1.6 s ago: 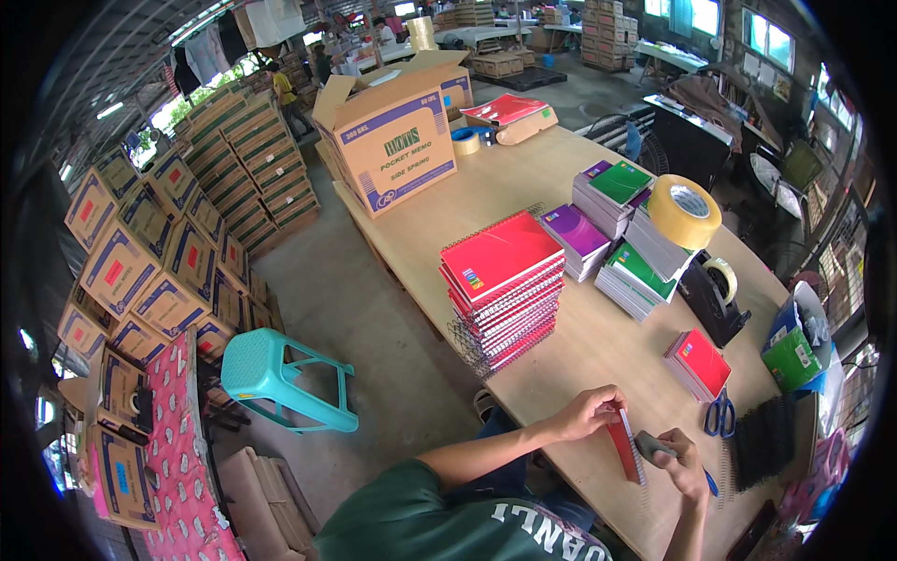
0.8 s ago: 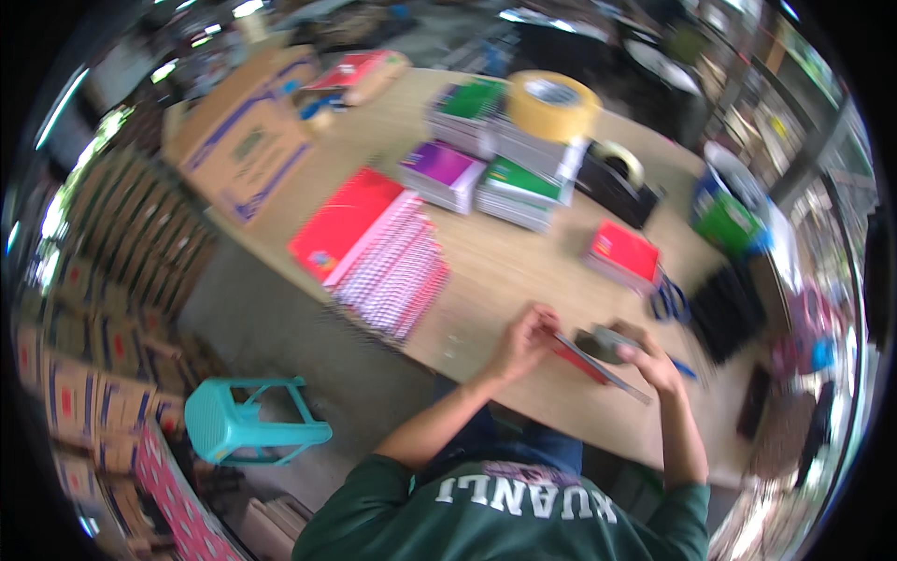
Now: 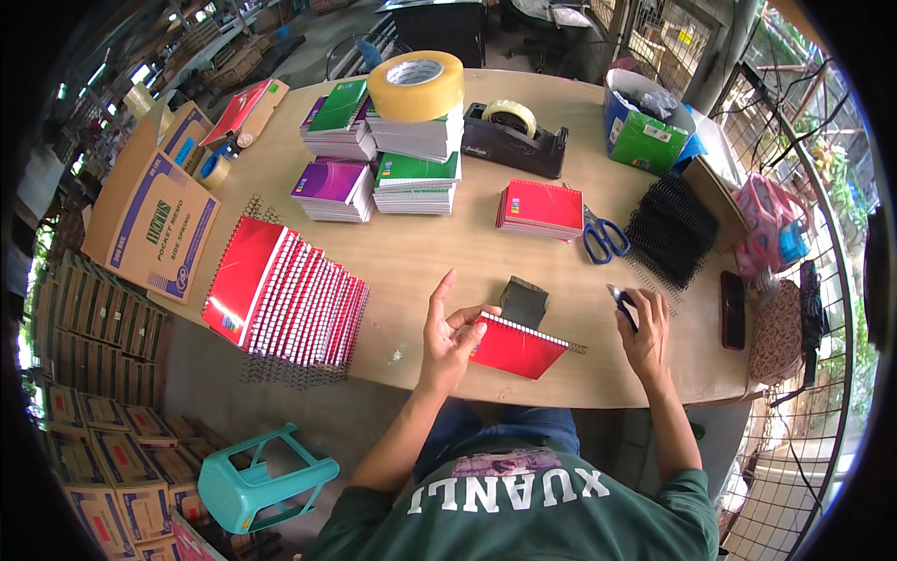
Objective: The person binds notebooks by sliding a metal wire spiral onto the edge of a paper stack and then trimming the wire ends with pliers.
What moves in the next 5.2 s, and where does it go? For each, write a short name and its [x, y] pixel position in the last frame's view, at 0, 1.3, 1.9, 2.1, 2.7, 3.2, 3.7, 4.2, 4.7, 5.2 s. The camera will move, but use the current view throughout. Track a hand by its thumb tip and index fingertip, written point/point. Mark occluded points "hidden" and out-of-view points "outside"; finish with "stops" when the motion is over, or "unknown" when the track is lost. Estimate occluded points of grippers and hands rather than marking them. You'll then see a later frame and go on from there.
red pocket notebook: [517, 348] [255, 288] [257, 274] [238, 280] stops
red pocket notebook: [544, 205] [544, 205] [544, 205] [544, 205] [528, 200] [509, 355] [514, 353] [507, 350] [493, 353] [528, 340]
blue-handled cutting pliers: [625, 306] [610, 312] [603, 315] [620, 317] stops
metal wire spiral: [533, 332] hidden [234, 250] [228, 251] hidden hidden hidden hidden hidden hidden
metal wire spiral: hidden hidden hidden hidden hidden [610, 310] [577, 348] [572, 346] [552, 346] [568, 343]
left hand: [486, 321]/[454, 271] [282, 225]/[294, 232] [217, 277]/[224, 257] [198, 303]/[177, 268] [511, 192]/[490, 189] [482, 354]/[488, 332] [499, 346]/[489, 336] [493, 346]/[484, 338] [497, 351]/[488, 343] [520, 344]/[509, 329]
right hand: [616, 317]/[624, 291] [614, 322]/[620, 297] [600, 318]/[606, 285] [573, 336]/[574, 295] [633, 273]/[641, 265] [610, 312]/[604, 290] [567, 350]/[559, 340] [558, 355]/[557, 342] [553, 358]/[552, 347] [557, 337]/[549, 320]

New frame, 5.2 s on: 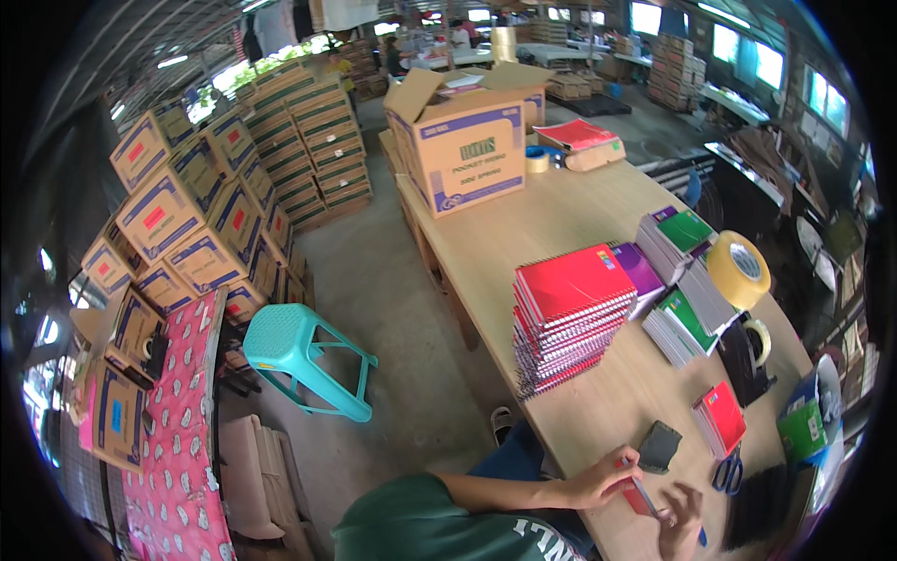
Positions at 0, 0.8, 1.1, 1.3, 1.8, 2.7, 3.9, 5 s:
red pocket notebook: [638, 494] [635, 490] [636, 491] [634, 492] [622, 492] [623, 492] [564, 245] [603, 284]
dark curved rubber pad: [659, 446] [677, 503] [659, 496] [654, 492] [667, 485] [665, 456] stops
blue-handled cutting pliers: [701, 534] [701, 534] [701, 534] [701, 534] [701, 534] [696, 526] [730, 511] [744, 506]
metal wire spiral: [659, 518] [650, 511] [648, 517] [645, 527] [633, 515] [645, 490] [578, 207] hidden
left hand: [630, 491]/[640, 476] [635, 495]/[642, 466] [636, 496]/[642, 464] [632, 497]/[640, 465] [625, 458]/[630, 426] [626, 457]/[637, 414] [528, 232]/[530, 201] [721, 392]/[718, 380]
right hand: [658, 508]/[667, 493] [668, 502]/[659, 485] [660, 500]/[661, 485] [656, 498]/[655, 486] [667, 485]/[655, 477] [675, 539]/[701, 524] [708, 518]/[722, 505] [741, 523]/[751, 518]

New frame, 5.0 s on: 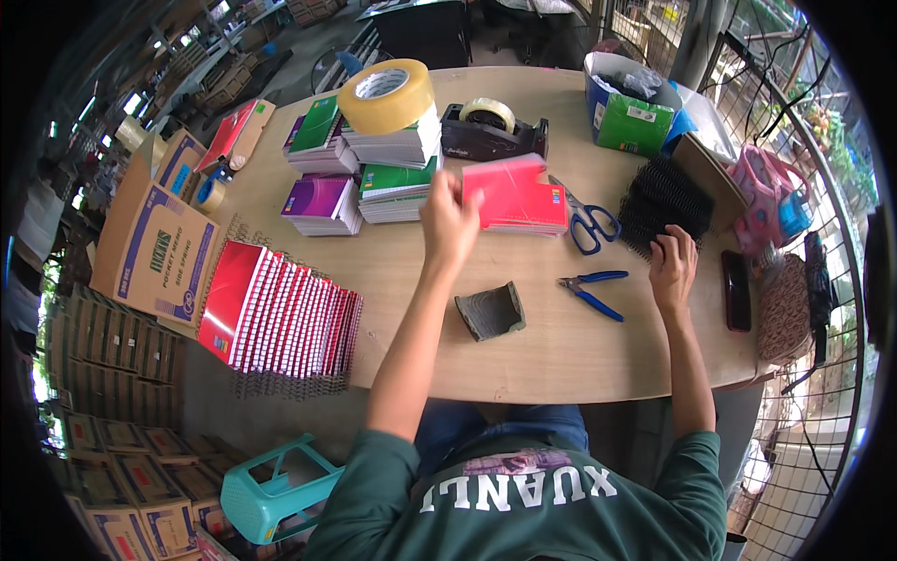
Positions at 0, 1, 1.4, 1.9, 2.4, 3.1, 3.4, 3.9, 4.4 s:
red pocket notebook: [502, 189] [508, 353] [503, 353] [500, 358] [494, 359] [501, 358] [500, 358] [495, 360] [510, 356]
dark curved rubber pad: [491, 311] [491, 311] [491, 311] [491, 311] [521, 300] [530, 345] [535, 338] [501, 337] [490, 323]
metal wire spiral: [659, 257] [575, 348] [565, 353] [562, 357] [573, 371] [556, 378] [556, 376] [523, 376] [530, 353]
left hand: [485, 194]/[468, 189] [497, 347]/[480, 338] [495, 350]/[478, 341] [483, 358]/[468, 353] [507, 365]/[465, 346] [515, 362]/[474, 338] [515, 363]/[474, 336] [471, 340]/[441, 308] [476, 343]/[445, 309]
right hand: [656, 244]/[660, 232] [561, 352]/[555, 343] [551, 358]/[555, 343] [521, 331]/[536, 298] [530, 313]/[525, 304] [540, 355]/[538, 345] [538, 342]/[525, 339] [512, 348]/[509, 335] [505, 324]/[494, 324]

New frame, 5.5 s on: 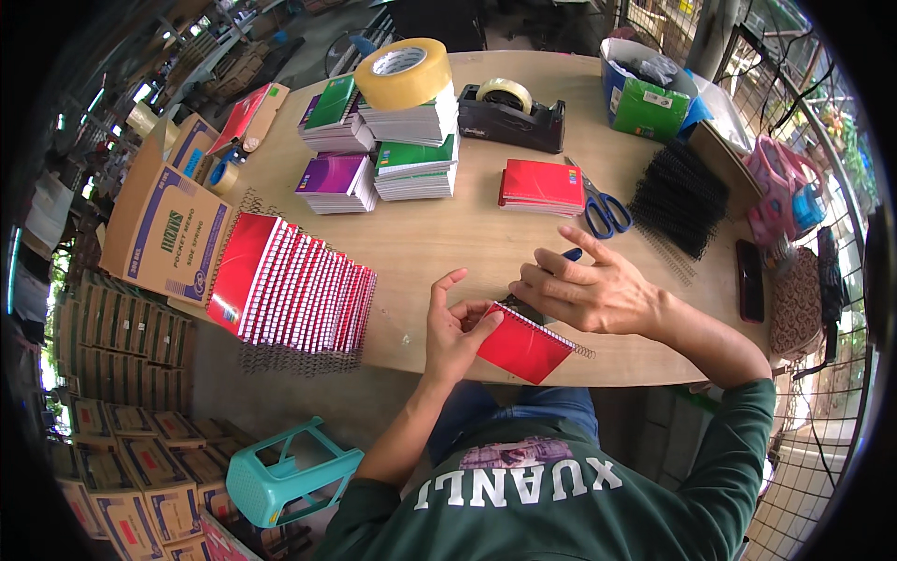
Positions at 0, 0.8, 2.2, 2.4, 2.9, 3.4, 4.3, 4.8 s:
red pocket notebook: [523, 345] [232, 284] [234, 271] stops
red pocket notebook: [542, 182] [542, 182] [545, 189] [554, 160] [508, 309] [506, 307] [460, 344] [493, 330]
dark curved rubber pad: [526, 307] [526, 307] [526, 307] [526, 307] [526, 307] [526, 307] [408, 259] [491, 257]
blue-handled cutting pliers: [561, 264] [597, 273] [607, 265] stops
metal wire spiral: hidden hidden hidden hidden [574, 291] [572, 307] [530, 332] [569, 332]
left hand: [498, 315]/[467, 272] [264, 213]/[264, 217] [567, 194]/[579, 184] [557, 150]/[572, 136] [496, 307]/[487, 299] [499, 304]/[487, 298] [455, 342]/[444, 338] [513, 336]/[470, 312]
right hand: [554, 300]/[525, 285] [603, 281]/[605, 251] [652, 243]/[656, 232] [667, 235]/[666, 220] [568, 293]/[561, 282] [561, 310]/[556, 302] [428, 252]/[429, 234] [493, 283]/[503, 250]

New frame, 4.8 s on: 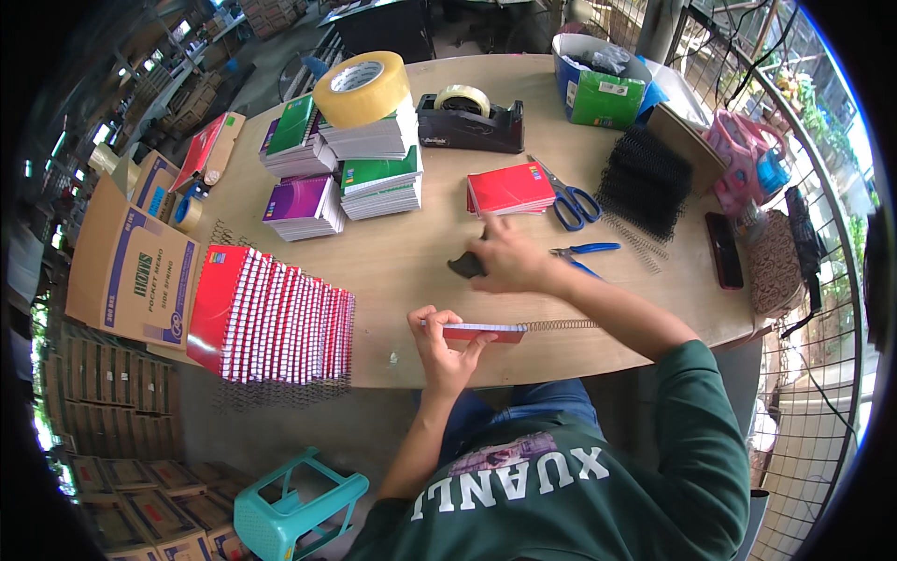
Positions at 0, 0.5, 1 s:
red pocket notebook: [482, 334] [498, 322] [500, 321]
dark curved rubber pad: [469, 262] [560, 293] [528, 289]
metal wire spiral: [558, 325] [577, 329] [555, 334]
right hand: [475, 287]/[480, 254] [555, 317]/[531, 310] [549, 305]/[526, 306]

